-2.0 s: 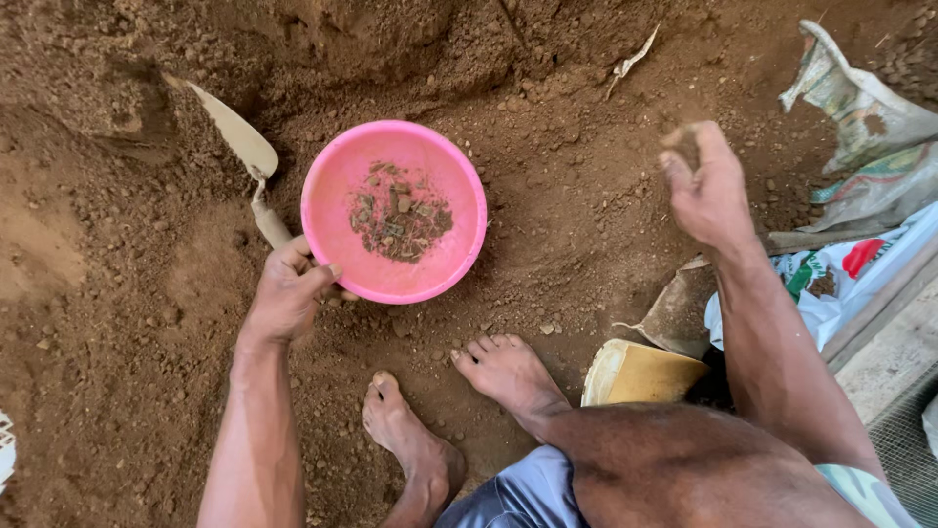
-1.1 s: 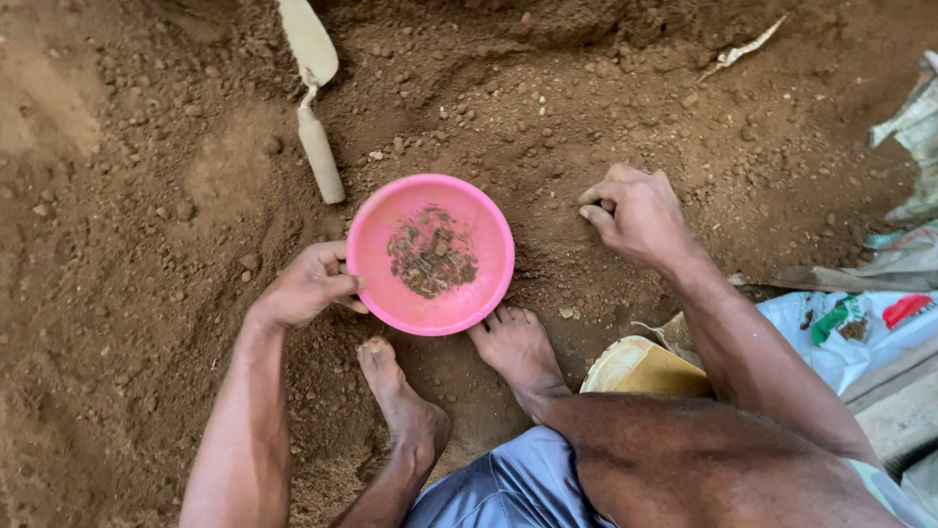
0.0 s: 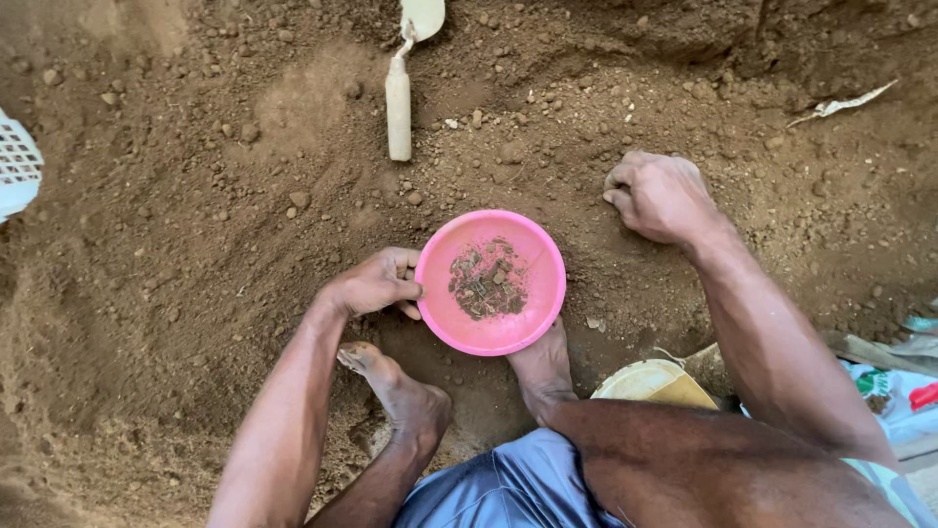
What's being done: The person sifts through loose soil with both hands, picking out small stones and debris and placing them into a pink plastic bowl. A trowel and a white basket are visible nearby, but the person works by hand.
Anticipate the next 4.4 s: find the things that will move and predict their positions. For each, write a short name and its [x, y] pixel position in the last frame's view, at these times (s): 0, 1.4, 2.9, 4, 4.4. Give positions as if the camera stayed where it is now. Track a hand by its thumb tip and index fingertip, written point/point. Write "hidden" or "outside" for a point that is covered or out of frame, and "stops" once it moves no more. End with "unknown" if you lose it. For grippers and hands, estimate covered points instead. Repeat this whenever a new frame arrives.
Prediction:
pink plastic bowl: [491, 282] [472, 286] [297, 249] [488, 182] [548, 164]
left hand: [425, 289]/[443, 277] [419, 297]/[437, 279] [199, 324]/[222, 300] [413, 210]/[435, 193] [476, 192]/[494, 179]
right hand: [608, 194]/[611, 188] [508, 233]/[486, 226] [695, 132]/[681, 115] [756, 181]/[760, 171] [721, 162]/[720, 150]

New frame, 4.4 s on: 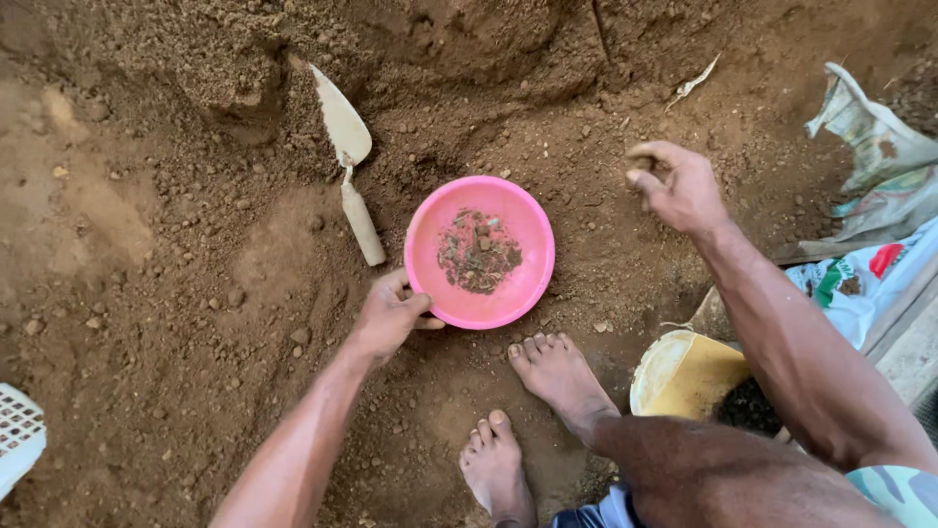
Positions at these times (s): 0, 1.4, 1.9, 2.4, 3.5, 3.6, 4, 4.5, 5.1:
pink plastic bowl: [479, 252] [450, 266] [305, 267] [259, 282] [232, 279] stops
left hand: [432, 294]/[442, 274] [412, 313]/[418, 295] [284, 346]/[286, 322] [251, 360]/[249, 337] [516, 413]/[511, 403] [516, 438]/[510, 430] [505, 473]/[501, 457] [506, 477]/[502, 461] [507, 288]/[507, 277]
right hand: [628, 173]/[622, 161] [563, 221]/[548, 188] [452, 392]/[418, 362] [527, 155]/[529, 156] [634, 242]/[646, 244] [595, 267]/[587, 279] [567, 294]/[567, 292] [580, 346]/[568, 326] [670, 265]/[667, 261]

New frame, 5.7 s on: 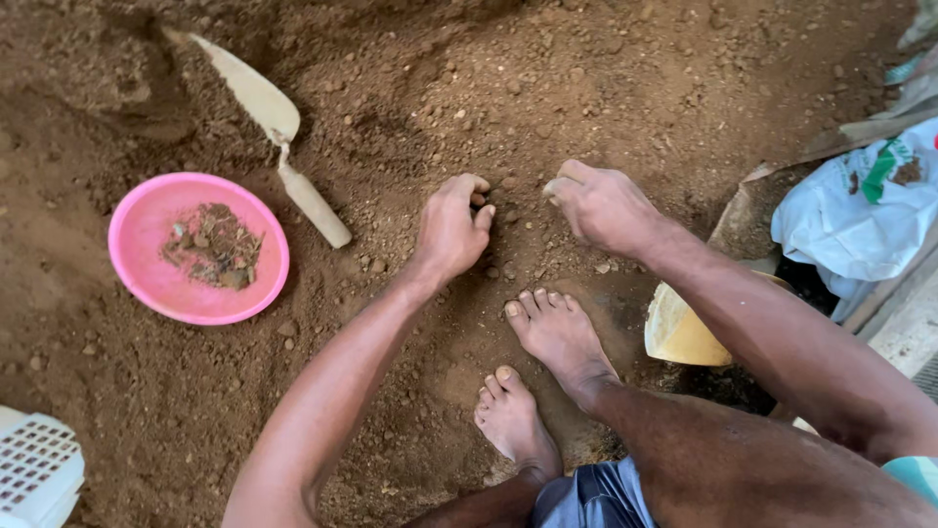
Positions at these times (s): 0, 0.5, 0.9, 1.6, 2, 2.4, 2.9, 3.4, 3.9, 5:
trowel with wooden handle: [280, 138] [280, 138] [280, 138] [280, 138] [280, 138] [292, 136] [356, 74] [361, 87] [377, 97] [365, 114]
left hand: [487, 208]/[485, 188] [445, 220]/[440, 207] [415, 237]/[419, 220] [364, 263]/[365, 252] [359, 260]/[351, 254] [354, 210]/[308, 207] [407, 176]/[386, 168] [398, 181]/[379, 173] [436, 153]/[413, 130] [505, 156]/[525, 139]
right hand: [561, 198]/[553, 194] [526, 171]/[529, 171] [514, 172]/[518, 167] [442, 176]/[427, 172] [317, 186]/[287, 166] [471, 236]/[441, 214] [473, 226]/[483, 224] [528, 56]/[535, 40] [539, 321]/[529, 300] [625, 291]/[621, 280]

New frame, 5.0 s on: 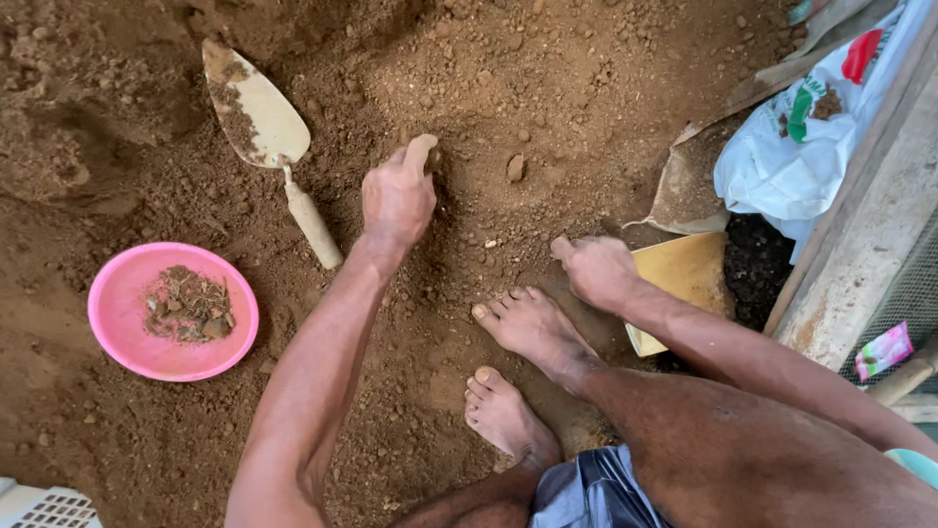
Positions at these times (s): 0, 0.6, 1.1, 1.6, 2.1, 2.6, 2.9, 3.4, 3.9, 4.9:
pink plastic bowl: [173, 311] [173, 311] [173, 311] [173, 311] [130, 313] [70, 349] [1, 363] [33, 359] stops
trowel with wooden handle: [280, 155] [280, 155] [280, 155] [280, 155] [220, 154] [311, 172] [634, 3] outside stops
left hand: [415, 162]/[431, 142] [466, 246]/[474, 236] [414, 250]/[419, 247] [196, 311]/[198, 315] [216, 277]/[267, 264] [153, 361]/[157, 338] [100, 352]/[147, 318] [412, 250]/[462, 270] [358, 268]/[376, 263] [286, 318]/[264, 316]
right hand: [569, 265]/[565, 255] [541, 260]/[553, 236] [455, 259]/[456, 255] [252, 253]/[226, 190] [284, 206]/[280, 158] [361, 209]/[357, 193] [601, 60]/[621, 39] [616, 37]/[587, 40] [448, 302]/[420, 293] [467, 182]/[467, 182]

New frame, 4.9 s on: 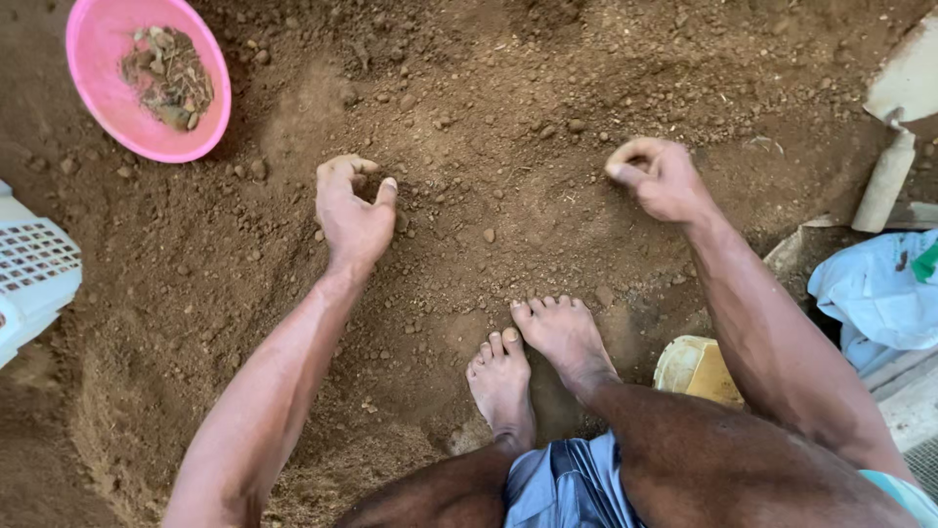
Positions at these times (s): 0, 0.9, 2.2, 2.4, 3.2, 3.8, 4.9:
pink plastic bowl: [148, 73] [152, 96] [391, 192] [411, 199] [290, 191] [258, 208] [254, 209]
left hand: [389, 185]/[373, 170] [177, 151]/[206, 153] [361, 260]/[355, 246] [379, 258]/[374, 246] [297, 258]/[287, 256] [279, 270]/[269, 267] [273, 266]/[263, 263]
right hand: [611, 171]/[609, 171] [581, 195]/[580, 192] [528, 180]/[525, 172] [494, 181]/[483, 168] [565, 185]/[566, 183] [413, 204]/[410, 197] [417, 205]/[418, 195]

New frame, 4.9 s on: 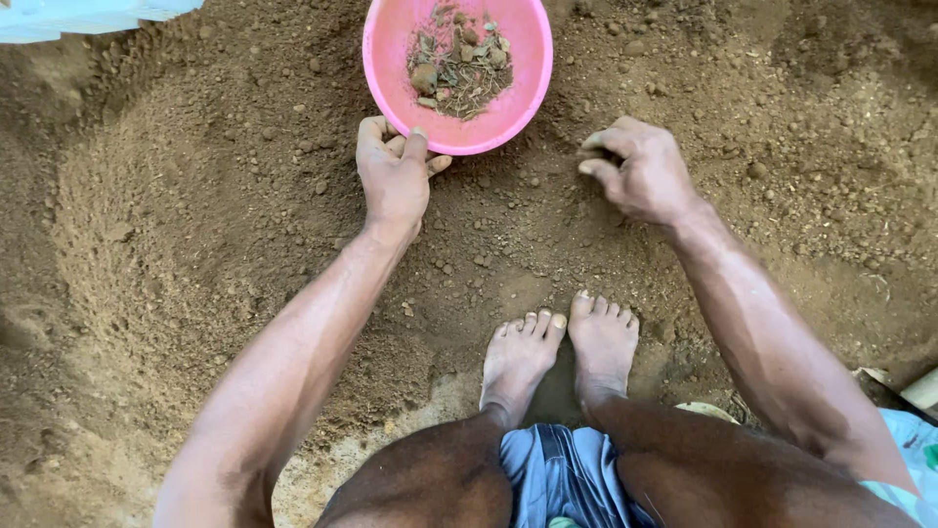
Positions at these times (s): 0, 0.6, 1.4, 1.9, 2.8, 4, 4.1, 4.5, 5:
pink plastic bowl: [457, 63] [509, 87] [445, 60] [477, 63] [557, 99] [544, 41] [524, 23] [520, 20] [499, 19]
left hand: [417, 129]/[407, 119] [449, 154]/[443, 138] [407, 134]/[395, 122] [431, 132]/[420, 121] [497, 152]/[490, 138] [487, 108]/[477, 93] [470, 97]/[457, 84] [467, 93]/[453, 79] [450, 96]/[436, 82]
right hand: [581, 163]/[586, 154] [597, 127]/[600, 114] [554, 151]/[551, 154] [640, 119]/[637, 118] [666, 105]/[660, 85] [662, 107]/[661, 108] [657, 173]/[652, 170] [729, 139]/[719, 135] [684, 115]/[674, 111]

